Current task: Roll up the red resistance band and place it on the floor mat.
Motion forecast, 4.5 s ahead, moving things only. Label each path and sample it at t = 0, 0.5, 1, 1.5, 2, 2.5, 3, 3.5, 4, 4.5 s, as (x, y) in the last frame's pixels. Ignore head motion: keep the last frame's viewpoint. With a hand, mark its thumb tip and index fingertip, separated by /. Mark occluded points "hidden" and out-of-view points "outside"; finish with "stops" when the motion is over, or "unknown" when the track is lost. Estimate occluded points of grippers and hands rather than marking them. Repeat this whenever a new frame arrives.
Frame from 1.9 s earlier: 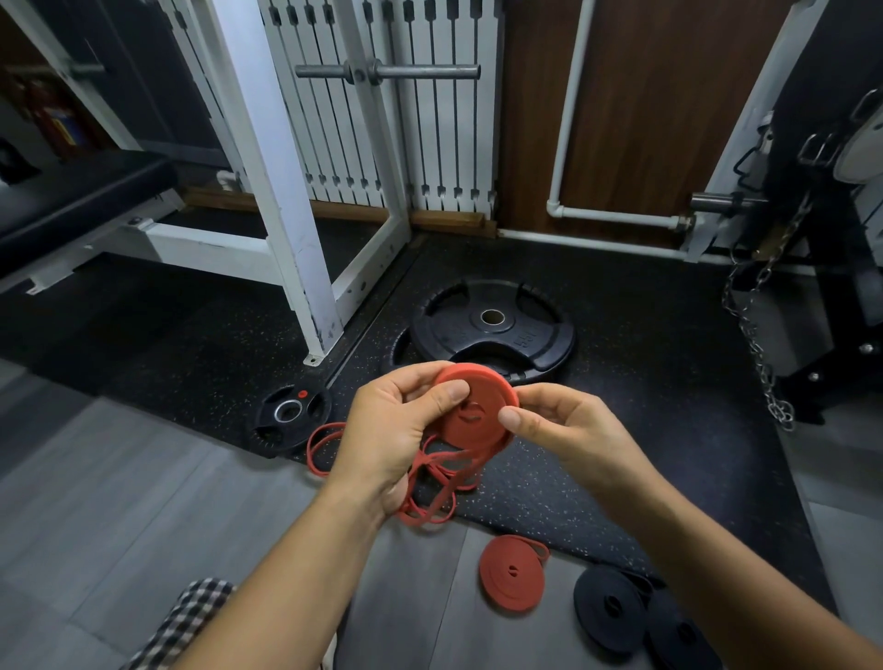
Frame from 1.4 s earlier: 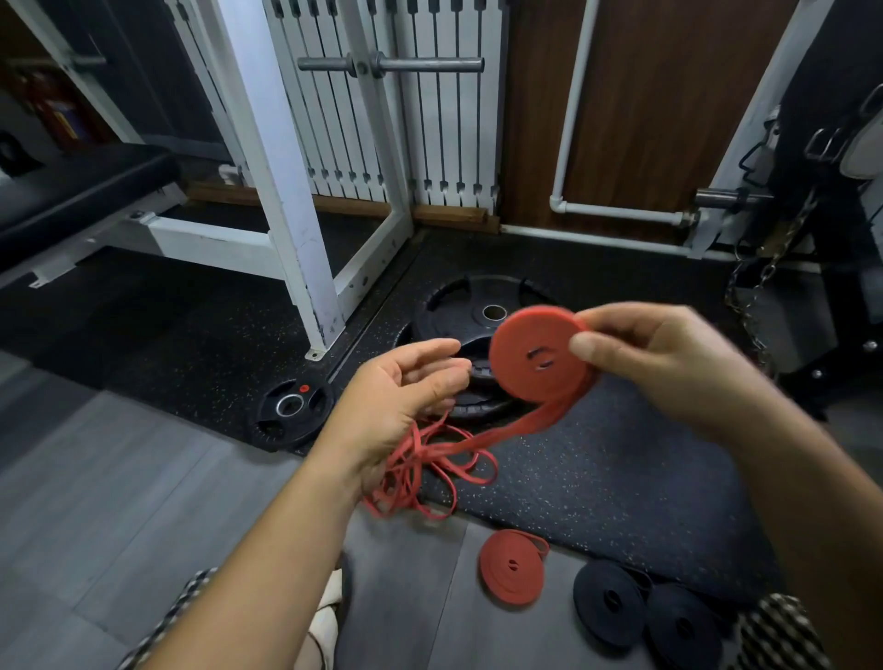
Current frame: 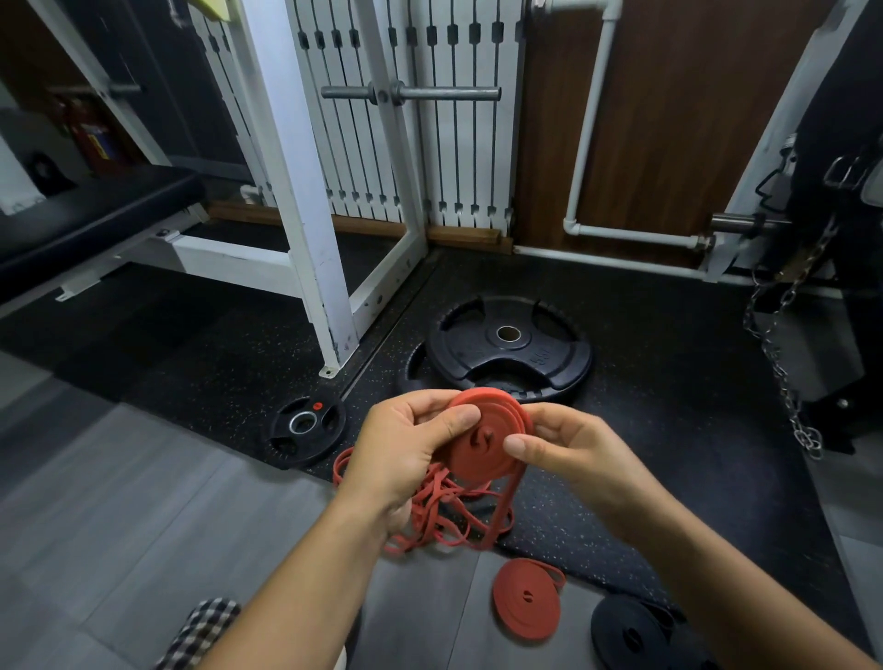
coiled red resistance band: (481, 438) (532, 425) (507, 450) (493, 446) (473, 433) (479, 432) (479, 431) (487, 476) (464, 459) (440, 465)
left hand: (481, 411)/(486, 398) (514, 393)/(527, 388) (516, 427)/(521, 414) (499, 416)/(501, 408) (479, 398)/(484, 389) (481, 402)/(481, 399) (468, 398)/(478, 395) (496, 434)/(500, 436) (459, 420)/(470, 418) (448, 421)/(457, 417)
right hand: (503, 448)/(490, 423) (548, 417)/(534, 400) (519, 438)/(507, 424) (525, 415)/(509, 410) (500, 429)/(489, 431) (510, 429)/(498, 408) (507, 420)/(488, 419) (499, 447)/(490, 441) (479, 452)/(479, 439) (468, 481)/(466, 458)

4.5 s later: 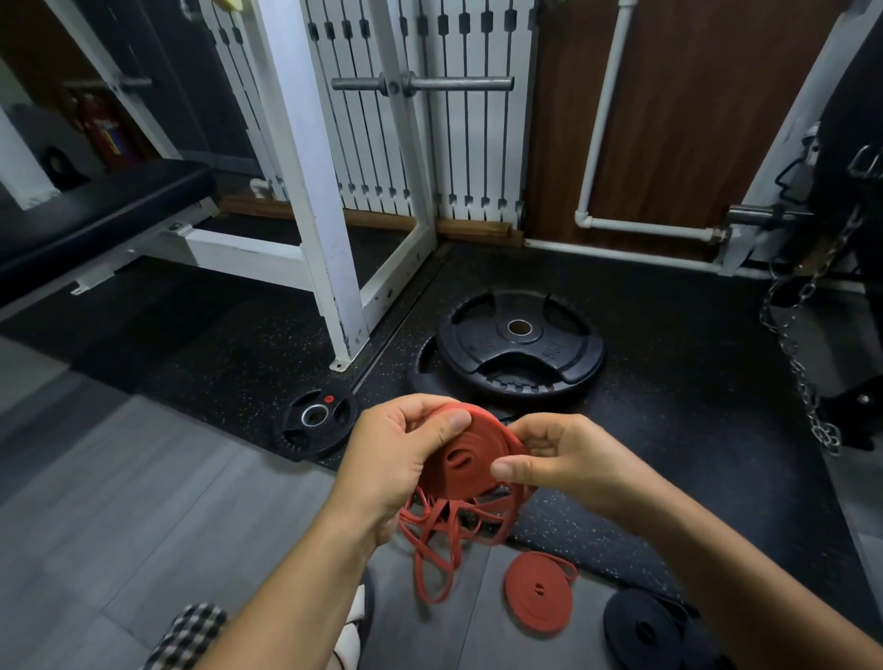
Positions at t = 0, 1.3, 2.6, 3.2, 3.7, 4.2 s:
coiled red resistance band: (459, 457) (420, 407) (466, 444) (485, 423) (506, 466) (511, 458)
left hand: (468, 413)/(477, 409) (419, 361)/(430, 361) (486, 400)/(496, 402) (469, 374)/(490, 376) (517, 406)/(511, 419) (524, 404)/(526, 407)
right hand: (488, 474)/(485, 451) (480, 478)/(475, 489) (502, 423)/(486, 421) (512, 412)/(490, 386) (519, 433)/(502, 417) (526, 428)/(522, 418)

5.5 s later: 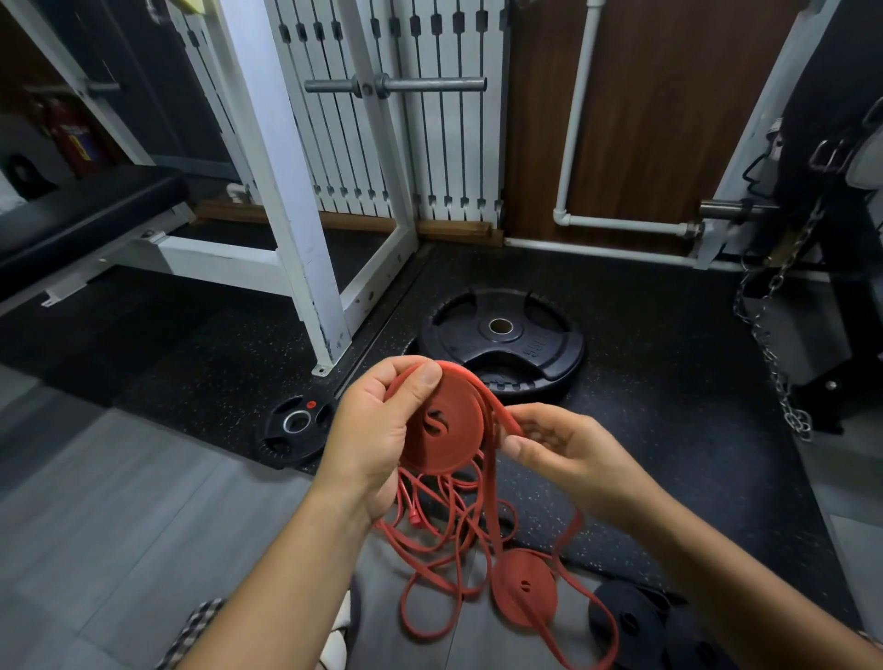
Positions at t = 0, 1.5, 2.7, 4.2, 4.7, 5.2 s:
coiled red resistance band: (439, 423) (492, 472) (461, 443) (297, 387) (288, 383) (414, 420)
left hand: (440, 364)/(445, 364) (510, 419)/(510, 424) (467, 380)/(476, 386) (270, 329)/(280, 344) (258, 328)/(263, 340) (437, 373)/(436, 375)
right hand: (497, 442)/(481, 420) (504, 433)/(497, 432) (502, 423)/(489, 424) (607, 494)/(598, 485) (653, 473)/(657, 472) (601, 512)/(590, 454)

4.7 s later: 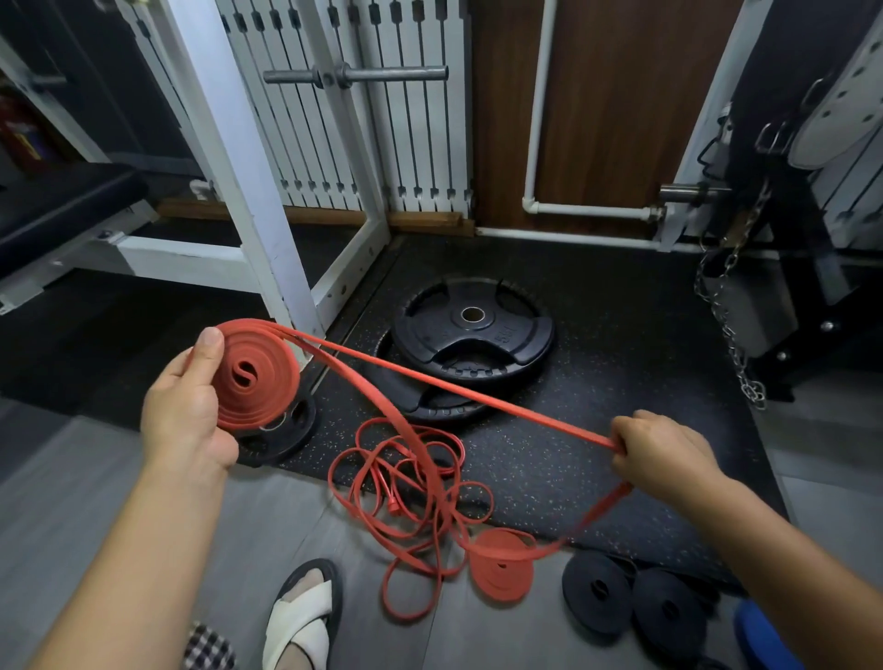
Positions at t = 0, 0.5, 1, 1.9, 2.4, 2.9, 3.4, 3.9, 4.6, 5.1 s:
coiled red resistance band: (247, 374) (371, 403) (429, 434) (440, 401) (461, 426) (446, 429) (431, 384) (454, 381) (454, 440) (445, 413)
left hand: (213, 321)/(220, 333) (393, 357)/(391, 359) (461, 402)/(460, 396) (409, 350)/(426, 359) (460, 382)/(461, 384) (455, 376)/(458, 377) (401, 331)/(413, 341) (426, 338)/(440, 353) (466, 377)/(470, 383) (427, 352)/(442, 359)
right hand: (608, 443)/(612, 442) (560, 482)/(551, 429) (462, 424)/(454, 413) (472, 393)/(450, 395) (484, 409)/(475, 410) (479, 413)/(471, 405) (468, 399)/(451, 401) (494, 382)/(476, 385) (486, 419)/(481, 415) (484, 396)/(475, 401)

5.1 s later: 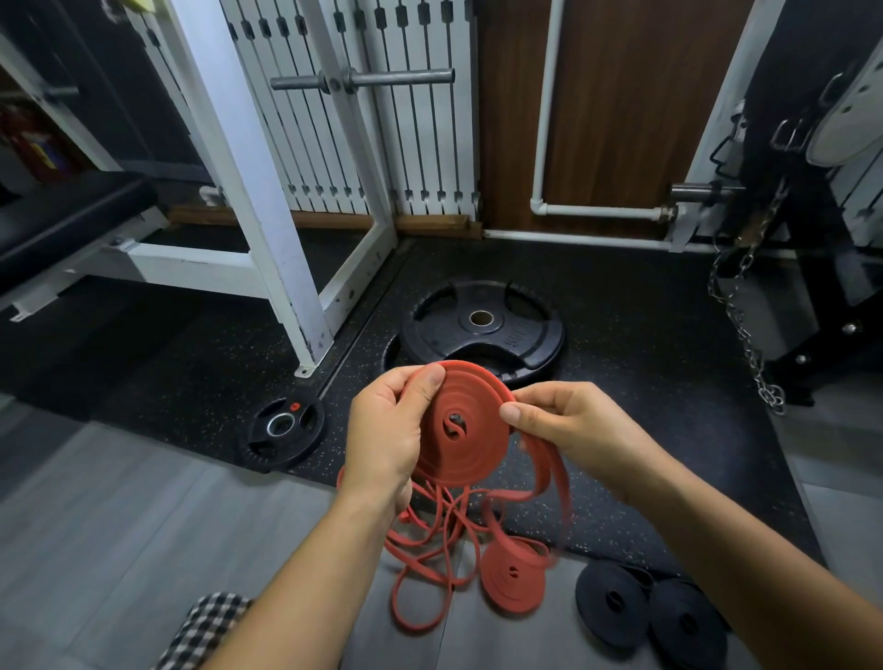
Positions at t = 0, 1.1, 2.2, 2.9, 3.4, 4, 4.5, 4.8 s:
coiled red resistance band: (455, 426) (470, 450) (457, 410) (468, 475) (466, 455) (466, 437) (462, 460) (469, 487)
left hand: (436, 362)/(451, 370) (483, 391)/(482, 389) (437, 357)/(439, 362) (488, 419)/(485, 413) (471, 396)/(473, 391) (454, 378)/(450, 382) (464, 389)/(460, 400) (486, 416)/(487, 421)
right hand: (495, 408)/(486, 412) (498, 410)/(495, 408) (502, 404)/(483, 405) (505, 425)/(496, 418) (499, 404)/(481, 404) (503, 407)/(480, 406) (490, 425)/(482, 433) (487, 442)/(481, 446)

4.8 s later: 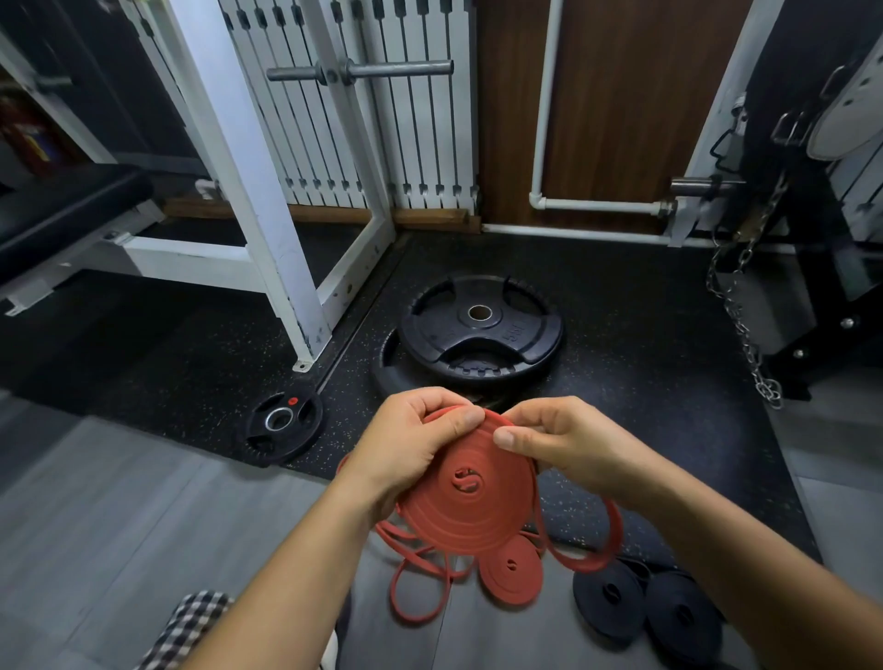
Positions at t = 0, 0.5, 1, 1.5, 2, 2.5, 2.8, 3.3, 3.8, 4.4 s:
coiled red resistance band: (468, 481) (455, 446) (454, 423) (469, 447) (496, 650) (500, 667) (507, 663) (508, 662) (504, 649) outside
left hand: (485, 409)/(486, 415) (451, 381)/(458, 384) (417, 367)/(430, 378) (435, 393)/(452, 404) (457, 618)/(466, 627) (460, 657)/(469, 667) (472, 666)/(472, 660) (497, 641)/(480, 596) (447, 611)/(437, 597) (454, 473)/(449, 461)
right hand: (486, 435)/(480, 440) (499, 415)/(488, 426) (496, 401)/(469, 388) (517, 403)/(501, 398) (531, 630)/(529, 615) (522, 622)/(520, 614) (522, 612)/(528, 607) (523, 630)/(531, 608) (511, 582)/(515, 567) (445, 483)/(437, 456)

